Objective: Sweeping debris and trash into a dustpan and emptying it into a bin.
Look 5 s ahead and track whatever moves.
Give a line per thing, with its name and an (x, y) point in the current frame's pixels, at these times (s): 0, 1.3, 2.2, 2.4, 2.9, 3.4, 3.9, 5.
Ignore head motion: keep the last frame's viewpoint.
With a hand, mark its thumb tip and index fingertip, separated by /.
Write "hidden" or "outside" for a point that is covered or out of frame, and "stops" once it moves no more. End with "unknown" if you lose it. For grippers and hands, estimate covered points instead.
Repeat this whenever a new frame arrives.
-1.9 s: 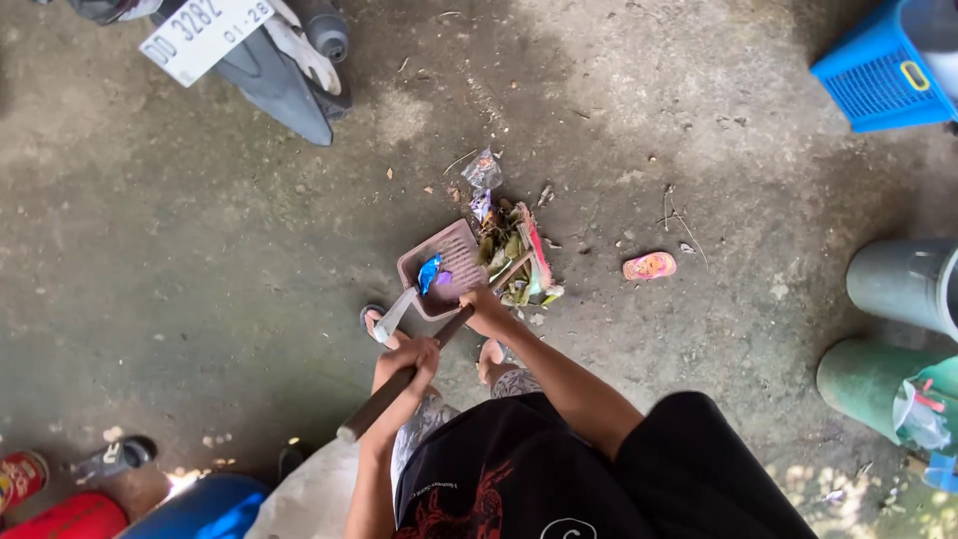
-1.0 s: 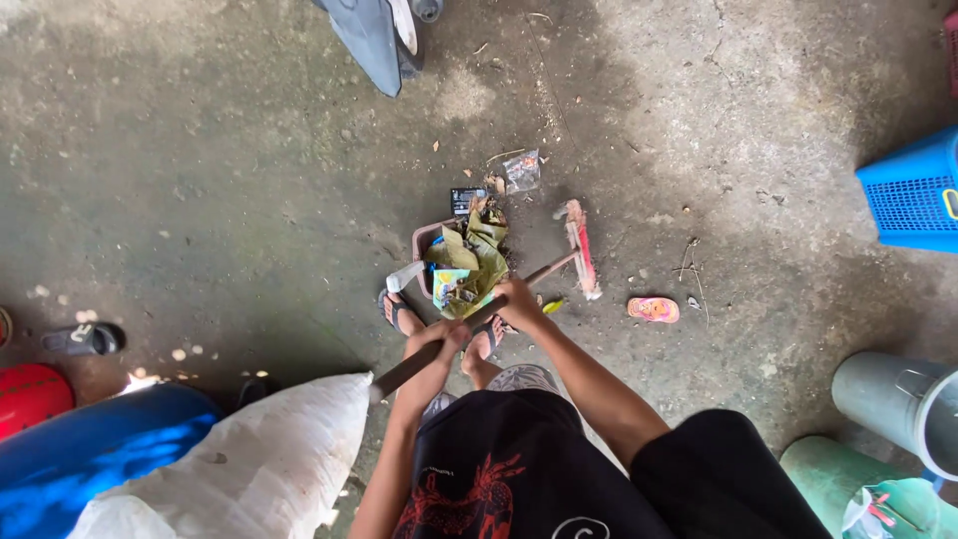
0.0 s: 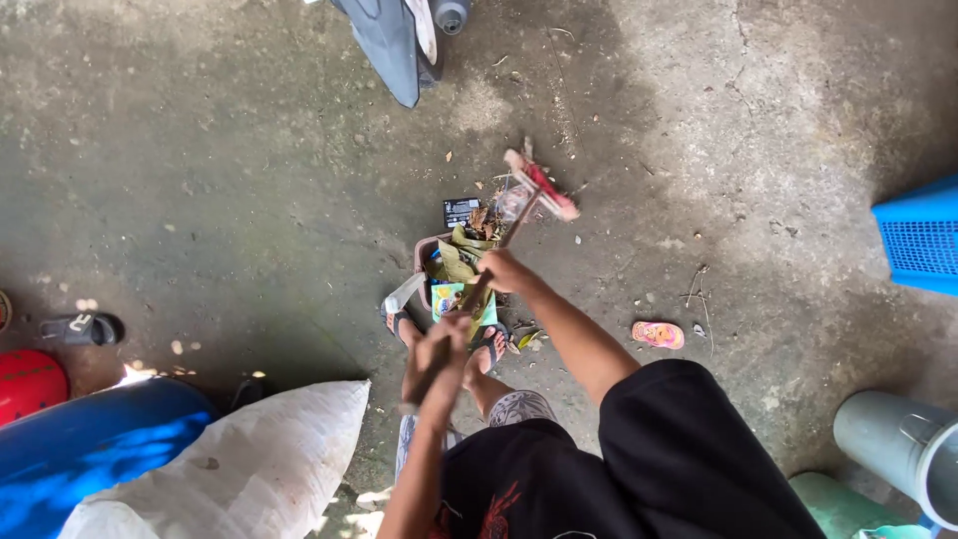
red broom with wooden handle: (491, 273) (500, 323) (418, 304) (408, 313) (395, 287) (454, 285) (523, 370) (725, 507)
pink dustpan with white handle: (454, 273) (454, 273) (454, 273) (454, 273) (454, 273) (431, 239) (432, 234) (688, 409)
bunch of leaves and litter: (464, 266) (464, 266) (445, 256) (437, 254) (427, 238) (455, 243) (451, 242) (657, 355)
clear plastic wrapper: (513, 201) (523, 272) (482, 246) (472, 240) (472, 224) (502, 235) stops
green and yellow packet: (449, 299) (449, 299) (449, 299) (449, 299) (449, 299) (426, 257) (429, 254) (687, 445)
left hand: (468, 322)/(468, 318) (465, 355)/(459, 362) (383, 344)/(382, 350) (342, 349)/(324, 362) (337, 320)/(329, 323) (403, 278)/(407, 258) (398, 269)/(399, 267) (544, 408)/(543, 406)
right hand: (474, 281)/(490, 279) (489, 326)/(492, 330) (409, 310)/(419, 312) (401, 316)/(408, 322) (399, 295)/(403, 298) (453, 291)/(456, 292) (517, 365)/(519, 368) (715, 509)/(713, 511)

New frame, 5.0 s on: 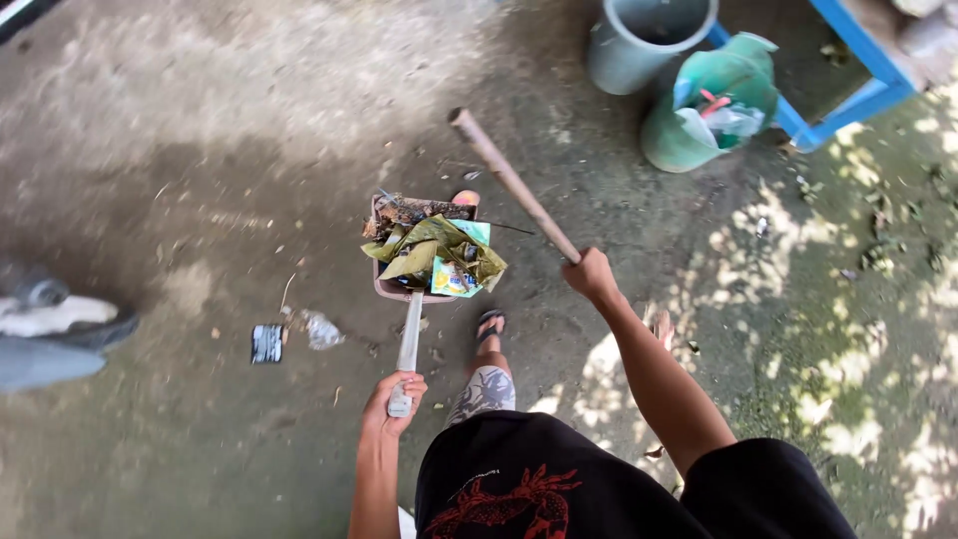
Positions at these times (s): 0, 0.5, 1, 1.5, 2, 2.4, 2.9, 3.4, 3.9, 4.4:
red broom with wooden handle: (572, 255) (685, 205) (784, 184) (829, 172) (856, 159) (854, 159) (819, 166) (773, 159) (617, 194) (485, 261)
pink dustpan with white handle: (421, 262) (578, 173) (672, 88) (683, 32) (678, 24) (704, 37) outside (649, 31) (502, 222) (398, 364)
bunch of leaves and litter: (434, 249) (595, 166) (692, 79) (701, 31) (710, 52) (738, 110) (738, 110) (738, 110) (738, 110) hidden
shiny blue wrapper: hidden hidden hidden (634, 26) (646, 58) (676, 85) (697, 103) (697, 103) (697, 103) hidden
green and yellow packet: (454, 275) (604, 199) (698, 113) (708, 66) hidden hidden hidden hidden hidden hidden
left hand: (408, 372)/(409, 372) (536, 275)/(531, 279) (665, 182)/(661, 184) (754, 161)/(731, 151) (761, 181)/(721, 166) (771, 185)/(736, 159) (785, 175)/(753, 144) (744, 217)/(706, 188) (595, 299)/(587, 298) (445, 412)/(446, 411)
right hand: (568, 264)/(575, 265) (685, 209)/(691, 212) (774, 195)/(782, 202) (825, 179)/(823, 188) (851, 169)/(851, 179) (848, 168)/(845, 176) (816, 176)/(820, 183) (770, 171)/(774, 176) (621, 209)/(627, 201) (492, 268)/(494, 258)

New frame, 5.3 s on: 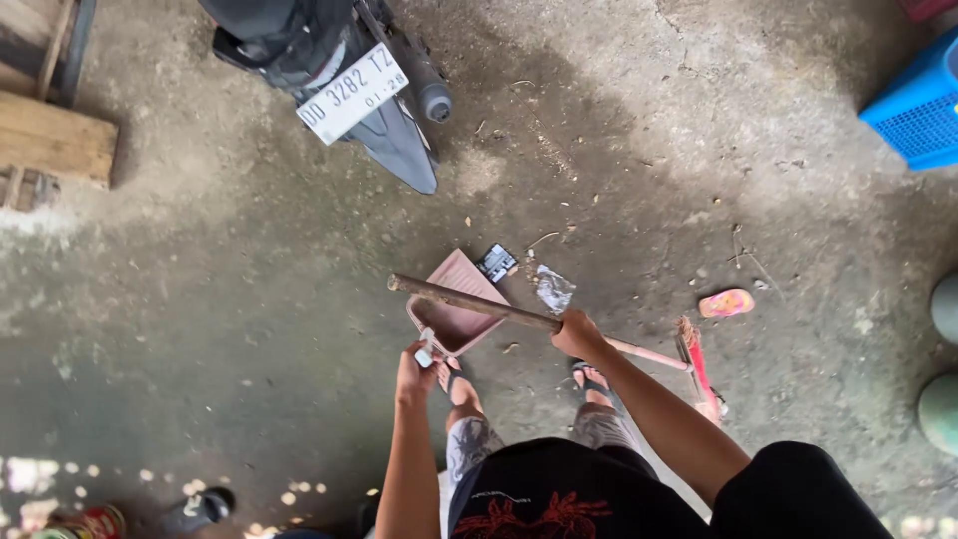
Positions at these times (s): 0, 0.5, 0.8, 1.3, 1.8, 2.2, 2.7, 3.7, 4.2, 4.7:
red broom with wooden handle: (554, 325) (523, 318) (496, 314) (556, 197) (660, 195) (731, 137) outside outside outside outside
pink dustpan with white handle: (457, 304) (427, 79) stops
left hand: (423, 339)/(430, 338) (380, 330)/(364, 337) (404, 297)/(407, 310) (560, 243)/(562, 254) (712, 217)/(719, 227) (781, 158)/(797, 177) outside outside outside outside
right hand: (553, 327)/(561, 325) (522, 324)/(530, 325) (508, 322)/(513, 319) (551, 206)/(554, 202) (627, 232)/(637, 220) (689, 168)/(698, 162) (676, 39)/(689, 22) outside outside outside

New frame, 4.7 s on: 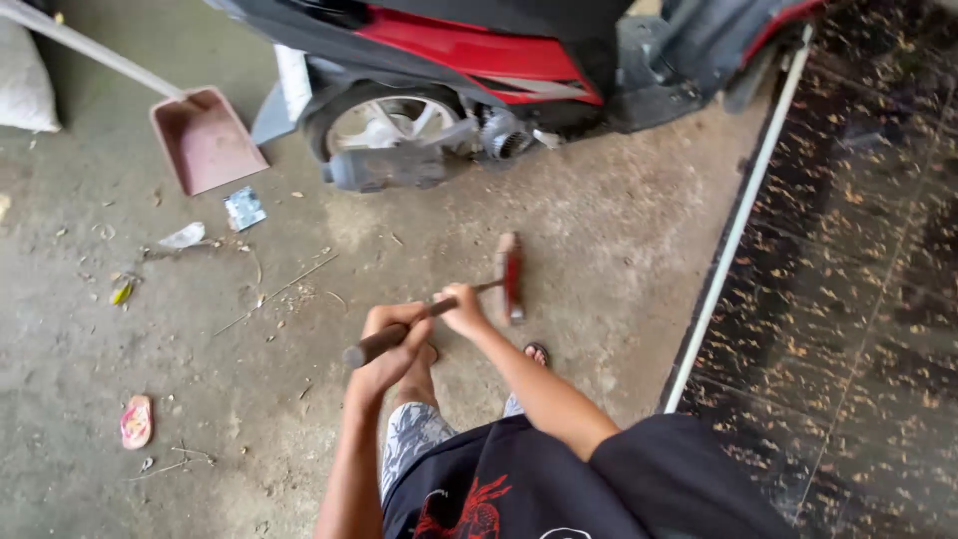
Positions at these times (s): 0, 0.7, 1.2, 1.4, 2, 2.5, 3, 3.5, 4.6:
red broom with wooden handle: (449, 302) (448, 263) (366, 284) (359, 282) (359, 278) (347, 278) (345, 281) (347, 285) (347, 260)
left hand: (428, 322)/(424, 324) (420, 276)/(418, 286) (305, 291)/(301, 308) (301, 287)/(301, 299) (296, 284)/(295, 297) (286, 280)/(281, 295) (290, 282)/(284, 298) (289, 283)/(285, 298) (283, 257)/(270, 273)
right hand: (435, 296)/(447, 306) (446, 266)/(459, 269) (387, 296)/(394, 295) (386, 293)/(393, 292) (378, 281)/(393, 282) (365, 287)/(378, 290) (366, 289)/(377, 291) (370, 291)/(382, 294) (372, 268)/(379, 271)

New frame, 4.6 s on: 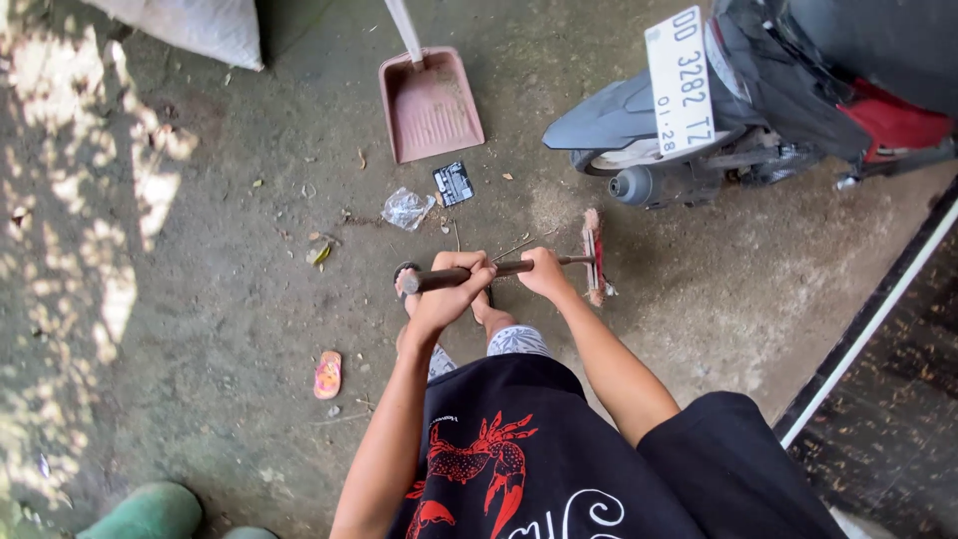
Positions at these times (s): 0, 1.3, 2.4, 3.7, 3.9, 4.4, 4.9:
red broom with wooden handle: (521, 266) (373, 198) (367, 69) (354, 70) (366, 40) (377, 76) (397, 144)
left hand: (492, 273)/(476, 286) (298, 203)/(278, 200) outside outside outside outside (348, 82)/(348, 83)
right hand: (519, 265)/(525, 269) (393, 193)/(394, 205) (386, 92)/(388, 107) (377, 115)/(375, 116) (380, 82)/(382, 85) (384, 102)/(389, 114) (402, 138)/(400, 144)

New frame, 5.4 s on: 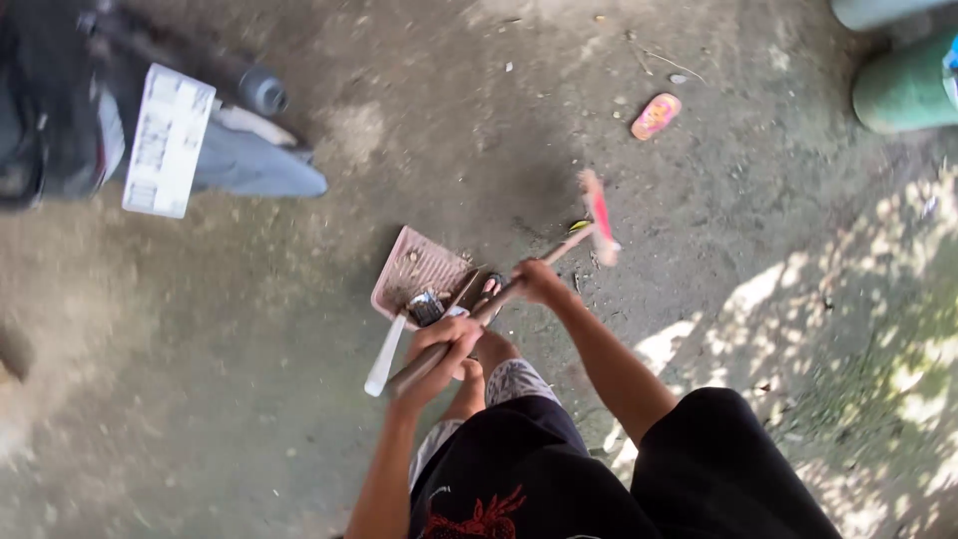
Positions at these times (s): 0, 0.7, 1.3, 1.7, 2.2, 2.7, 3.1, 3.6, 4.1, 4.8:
red broom with wooden handle: (513, 287) (561, 224) (559, 254) (529, 231) (553, 292) (609, 252) (588, 231) (587, 278) (542, 288) (593, 344)
clear plastic wrapper: (373, 420) (373, 420) (373, 420) (373, 420) (460, 326) (554, 225) (563, 217) (569, 179) stops
small yellow-green leaf: (578, 226) (592, 189) stops
left hand: (472, 336)/(468, 341) (586, 239)/(568, 242) (568, 246)/(561, 252) (538, 207)/(521, 207) (596, 267)/(575, 272) (645, 259)/(631, 252) (628, 233)/(621, 235) (631, 259)/(615, 256) (591, 283)/(580, 282) (611, 322)/(604, 328)
right hand: (514, 282)/(515, 278) (527, 248)/(529, 243) (534, 264)/(537, 264) (502, 246)/(504, 248) (531, 290)/(535, 302) (563, 268)/(565, 275) (568, 217)/(573, 221) (553, 274)/(558, 291) (517, 283)/(515, 294) (567, 333)/(571, 349)

